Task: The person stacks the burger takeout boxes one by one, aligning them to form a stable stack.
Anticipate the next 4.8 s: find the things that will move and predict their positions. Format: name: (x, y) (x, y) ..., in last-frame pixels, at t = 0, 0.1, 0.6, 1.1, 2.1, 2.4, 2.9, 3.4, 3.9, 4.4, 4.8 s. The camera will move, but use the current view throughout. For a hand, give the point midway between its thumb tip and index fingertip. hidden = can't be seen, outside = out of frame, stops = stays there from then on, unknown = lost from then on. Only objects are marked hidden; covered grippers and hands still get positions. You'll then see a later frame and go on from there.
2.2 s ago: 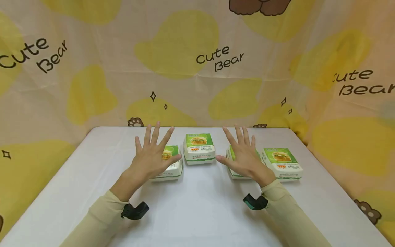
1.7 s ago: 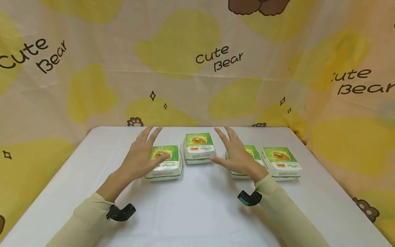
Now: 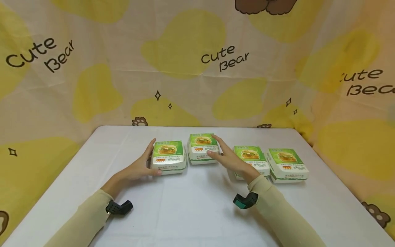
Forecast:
green and white burger box: (169, 157) (169, 157) (165, 159) (165, 159) (166, 158) (166, 158) (166, 159) (165, 160) (165, 164) stops
green and white burger box: (204, 148) (203, 148) (200, 154) (201, 157) (203, 154) (205, 147) (198, 142) (186, 139) (173, 139) (165, 144) (165, 145)
right hand: (207, 143) (208, 144) (207, 153) (206, 153) (207, 149) (209, 143) (203, 139) (191, 136) (177, 135) (170, 140) (170, 141)

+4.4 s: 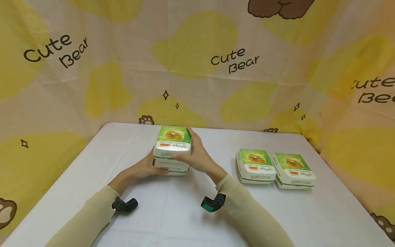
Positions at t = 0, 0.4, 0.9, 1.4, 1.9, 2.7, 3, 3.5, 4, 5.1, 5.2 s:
green and white burger box: (256, 165) (256, 165) (256, 165) (256, 165) (256, 165) (256, 165) (256, 165) (256, 165) (254, 165) (238, 164) (238, 164)
left hand: (164, 158) (164, 157) (164, 157) (163, 156) (148, 143) (151, 126) (151, 123) (152, 124) (154, 125) (159, 137) (160, 138)
right hand: (178, 140) (177, 141) (177, 141) (177, 140) (190, 134) (221, 137) (231, 141) (244, 151) (249, 160) (238, 162) (238, 162)

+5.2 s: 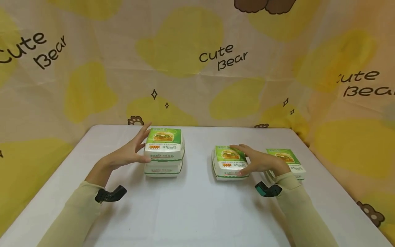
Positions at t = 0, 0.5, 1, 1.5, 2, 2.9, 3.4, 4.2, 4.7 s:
green and white burger box: (230, 163) (229, 162) (225, 162) (223, 147) (218, 144) (198, 135) (184, 129) (164, 128) (161, 129)
right hand: (231, 160) (230, 159) (226, 158) (226, 146) (221, 142) (201, 132) (187, 126) (166, 123) (163, 123)

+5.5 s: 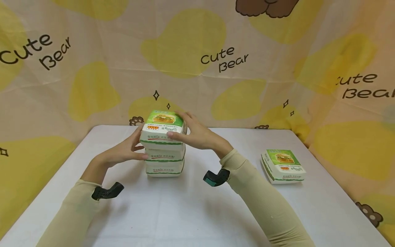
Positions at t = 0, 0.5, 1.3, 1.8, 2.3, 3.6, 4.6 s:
green and white burger box: (283, 166) (283, 166) (283, 166) (283, 166) (282, 165) (252, 158) hidden
left hand: (147, 138) (138, 132) (128, 118) (129, 114) (128, 112) (143, 123) (147, 126)
right hand: (169, 122) (180, 118) (220, 131) (264, 130) (275, 155) (252, 154) unknown

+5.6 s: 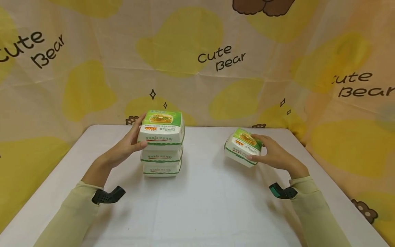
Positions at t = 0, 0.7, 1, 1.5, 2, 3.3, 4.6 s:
green and white burger box: (243, 148) (242, 146) (243, 147) (244, 145) (236, 139) (164, 104) (158, 110)
right hand: (247, 147) (247, 146) (247, 146) (248, 145) (240, 140) (171, 100) (164, 102)

